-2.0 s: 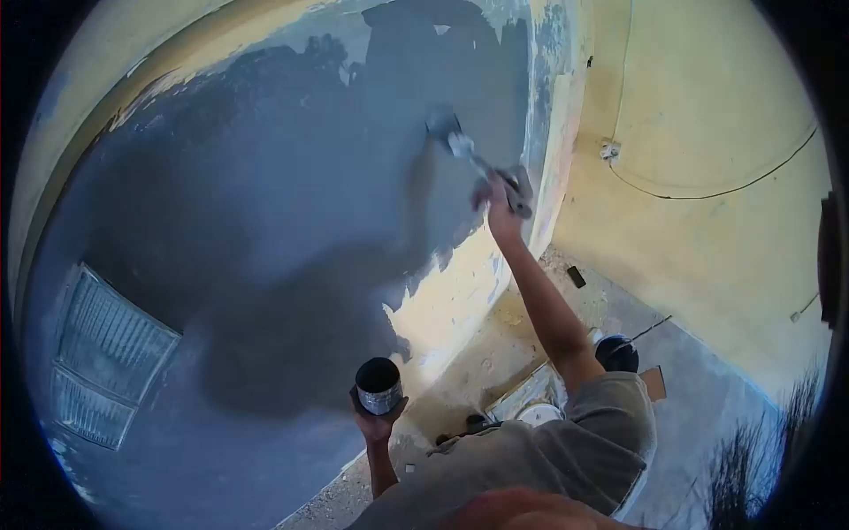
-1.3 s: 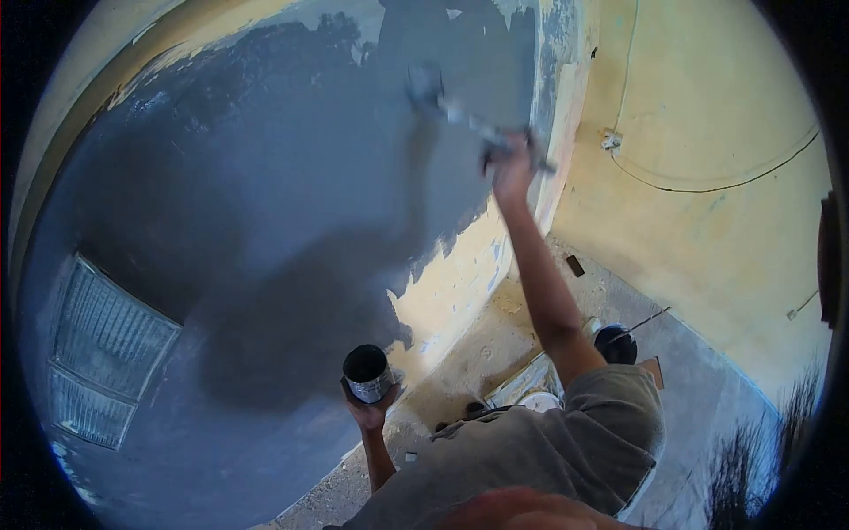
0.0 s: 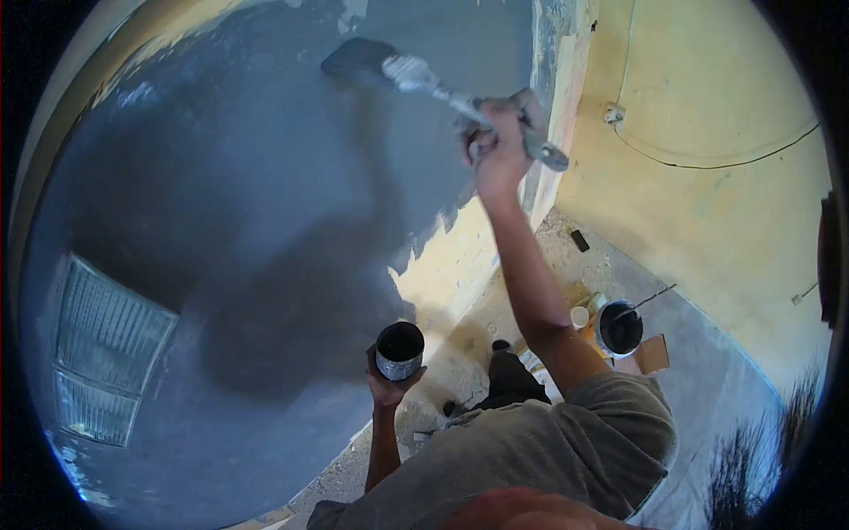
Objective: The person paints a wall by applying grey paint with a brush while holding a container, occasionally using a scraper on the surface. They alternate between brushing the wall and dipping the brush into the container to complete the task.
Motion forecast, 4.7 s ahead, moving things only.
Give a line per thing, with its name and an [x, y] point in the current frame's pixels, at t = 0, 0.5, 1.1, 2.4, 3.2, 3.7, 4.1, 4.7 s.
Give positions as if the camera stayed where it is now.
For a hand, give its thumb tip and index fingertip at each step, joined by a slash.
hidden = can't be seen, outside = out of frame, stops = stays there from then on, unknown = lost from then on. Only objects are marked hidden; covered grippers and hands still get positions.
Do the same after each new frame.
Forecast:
long-handled paint brush: [438, 90] [545, 26] [552, 18] [563, 130] [594, 23] [581, 45] [557, 36] [547, 32]
small paint can: [399, 351] [461, 260] [472, 227] [493, 229] [504, 234] [502, 242] [502, 231] [476, 226]
left hand: [421, 370]/[387, 343] [489, 279]/[456, 253] [502, 243]/[464, 224] [519, 247]/[489, 224] [529, 251]/[496, 229] [528, 261]/[495, 238] [527, 250]/[494, 226] [504, 242]/[463, 226]
right hand: [493, 109]/[497, 125] [588, 40]/[589, 51] [578, 19]/[586, 32] [565, 109]/[574, 125] [656, 43]/[640, 54] [621, 41]/[614, 57] [598, 31]/[589, 45] [591, 35]/[581, 50]

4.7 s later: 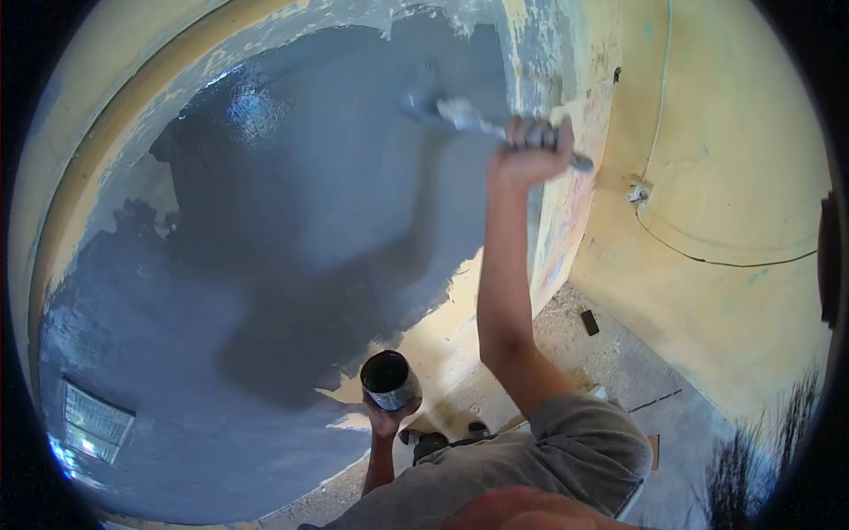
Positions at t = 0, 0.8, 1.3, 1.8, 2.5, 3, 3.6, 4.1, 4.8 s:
long-handled paint brush: [488, 127] [484, 244] [465, 148] [465, 118] [457, 251] [389, 269] [366, 227] [394, 379] [304, 367]
small paint can: [389, 379] [392, 381] [389, 387] [372, 391] [367, 398] [355, 412] [324, 468] [298, 489] [317, 500]
left hand: [415, 402]/[377, 375] [418, 403]/[385, 374] [416, 410]/[378, 379] [401, 408]/[367, 384] [393, 414]/[363, 393] [383, 426]/[354, 406] [349, 487]/[318, 461] [320, 505]/[297, 482] [340, 515]/[309, 494]
right hand: [571, 122]/[549, 152] [549, 226]/[538, 259] [555, 151]/[535, 178] [555, 126]/[524, 155] [539, 230]/[518, 265] [455, 289]/[446, 314] [503, 227]/[442, 236] [433, 356]/[431, 375] [363, 396]/[353, 400]

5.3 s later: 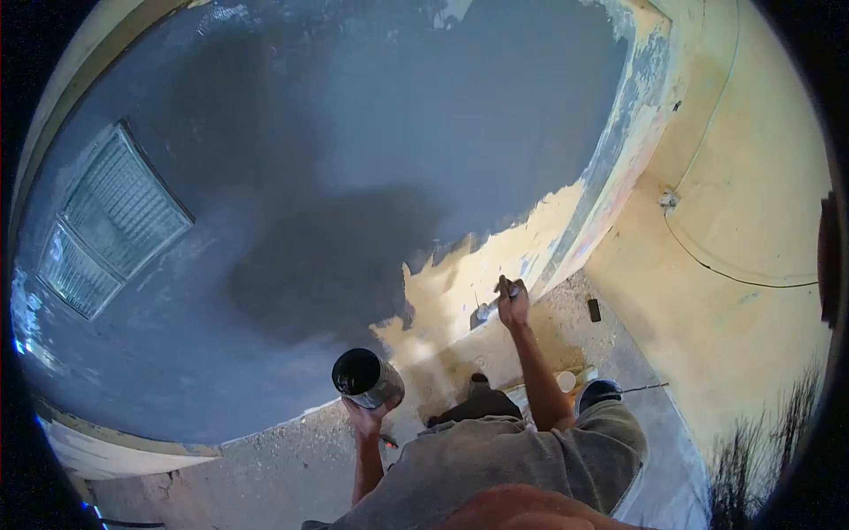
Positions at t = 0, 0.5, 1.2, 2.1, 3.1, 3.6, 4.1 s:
long-handled paint brush: [494, 305] [594, 241] [569, 217] [599, 61] [532, 158] [510, 140] [508, 122]
small paint can: [366, 379] [364, 372] [371, 376] [405, 341] [386, 367] [376, 366] [374, 363]
left hand: [395, 401]/[348, 378] [389, 396]/[349, 373] [394, 398]/[351, 375] [426, 367]/[387, 339] [414, 388]/[368, 366] [404, 388]/[360, 364] [398, 383]/[357, 365]
right hand: [502, 277]/[501, 293] [569, 288]/[584, 270] [576, 254]/[579, 240] [630, 101]/[628, 89] [562, 188]/[562, 180] [541, 185]/[545, 180] [553, 167]/[555, 162]

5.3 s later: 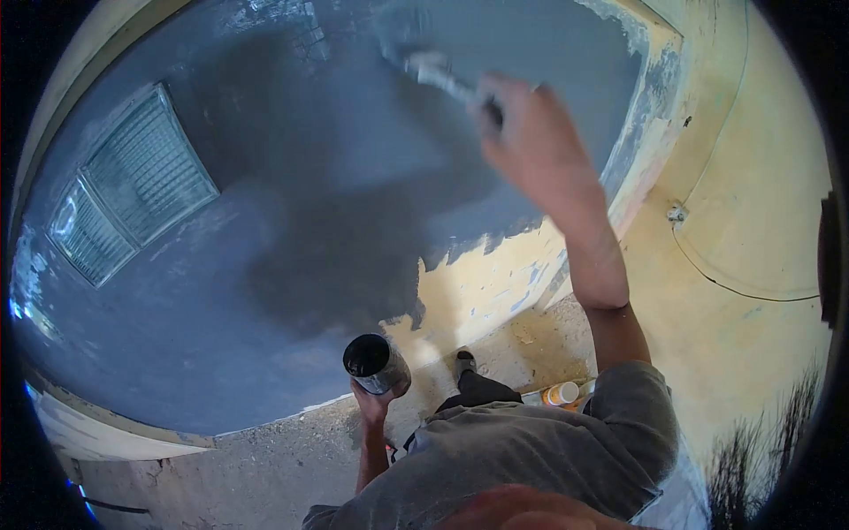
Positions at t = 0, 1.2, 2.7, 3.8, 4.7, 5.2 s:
long-handled paint brush: [442, 78] [403, 123] [453, 98] [295, 206] [252, 101] [257, 153]
small paint can: [375, 364] [368, 373] [355, 381] [349, 391] [351, 393] [360, 392]
left hand: [399, 385]/[360, 364] [392, 394]/[349, 373] [380, 398]/[346, 375] [376, 402]/[341, 386] [378, 408]/[346, 390] [386, 405]/[351, 387]
right hand: [484, 105]/[504, 104] [422, 156]/[426, 194] [540, 158]/[533, 122] [366, 198]/[327, 184] [350, 88]/[300, 87] [349, 161]/[301, 159]

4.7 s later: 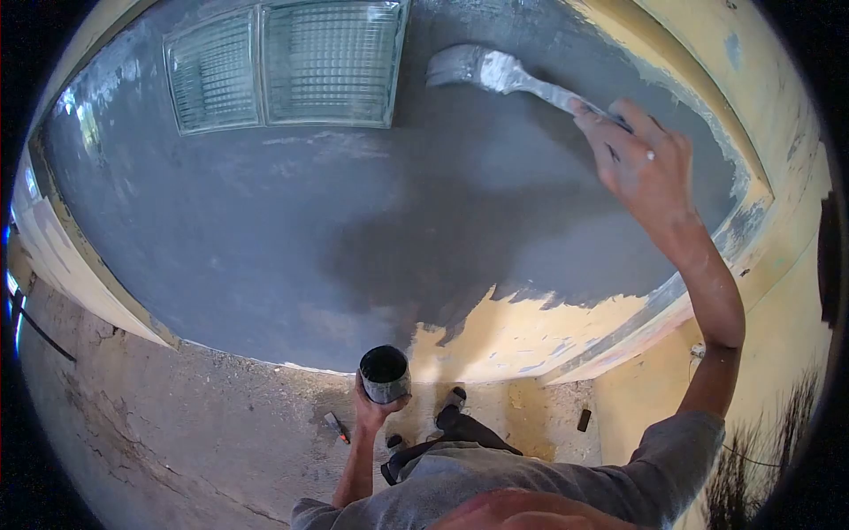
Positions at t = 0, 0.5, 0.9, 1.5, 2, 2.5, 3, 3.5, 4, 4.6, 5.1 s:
long-handled paint brush: [525, 82] [487, 120] [484, 186] [525, 247] [564, 267] [563, 329] [564, 280] [537, 255] [550, 236] [522, 313] [576, 377]
small paint can: [385, 374] [393, 376] [395, 384] [400, 386] [425, 377] [444, 370] [473, 364] [445, 366] [434, 362] [433, 372] [475, 357]
left hand: [405, 399]/[380, 369] [413, 400]/[386, 368] [417, 407]/[389, 376] [422, 411]/[393, 378] [443, 406]/[421, 369] [456, 399]/[442, 360] [482, 394]/[471, 355] [458, 389]/[440, 355] [449, 391]/[432, 352] [445, 401]/[430, 364] [481, 387]/[473, 348]
right hand: [604, 132]/[579, 106] [559, 178]/[529, 152] [554, 226]/[528, 205] [577, 260]/[558, 240] [591, 298]/[595, 287] [577, 366]/[576, 360] [570, 314]/[575, 300] [545, 295]/[549, 277] [559, 273]/[563, 256] [530, 345]/[532, 333] [570, 403]/[570, 401]

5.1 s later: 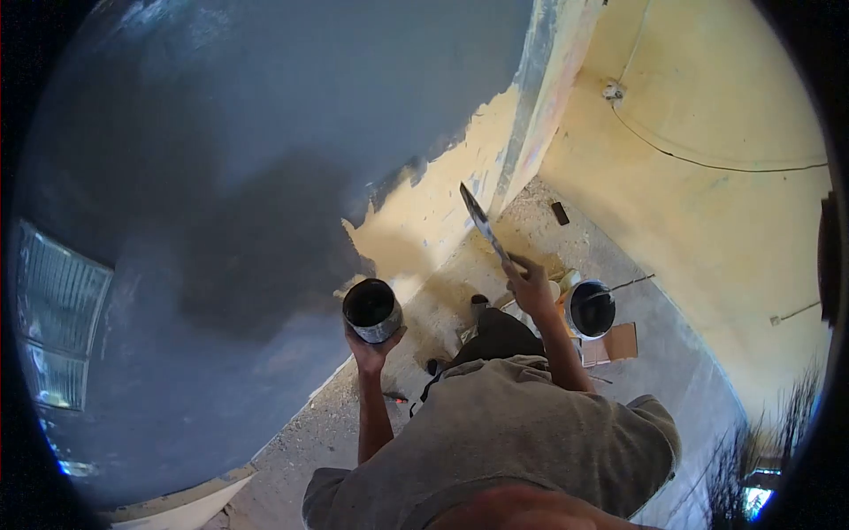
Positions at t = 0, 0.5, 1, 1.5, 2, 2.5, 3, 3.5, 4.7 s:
long-handled paint brush: [490, 235] [472, 188] [468, 53] [480, 156] [478, 180] [501, 61] [524, 233] [606, 116] [559, 151]
small paint can: [373, 310] [420, 283] [432, 239] [438, 231] [453, 224] [453, 226] [454, 223] [456, 173] [513, 186]
left hand: [402, 330]/[365, 303] [446, 308]/[409, 274] [459, 258]/[417, 227] [467, 251]/[427, 221] [479, 243]/[438, 213] [479, 246]/[440, 213] [480, 244]/[441, 210] [477, 196]/[440, 162] [527, 213]/[495, 171]
right hand: [503, 266]/[505, 259] [484, 206]/[484, 196] [496, 89]/[475, 86] [501, 168]/[483, 168] [494, 190]/[496, 201] [523, 92]/[524, 105] [539, 248]/[538, 254] [644, 144]/[645, 127] [582, 150]/[578, 139]

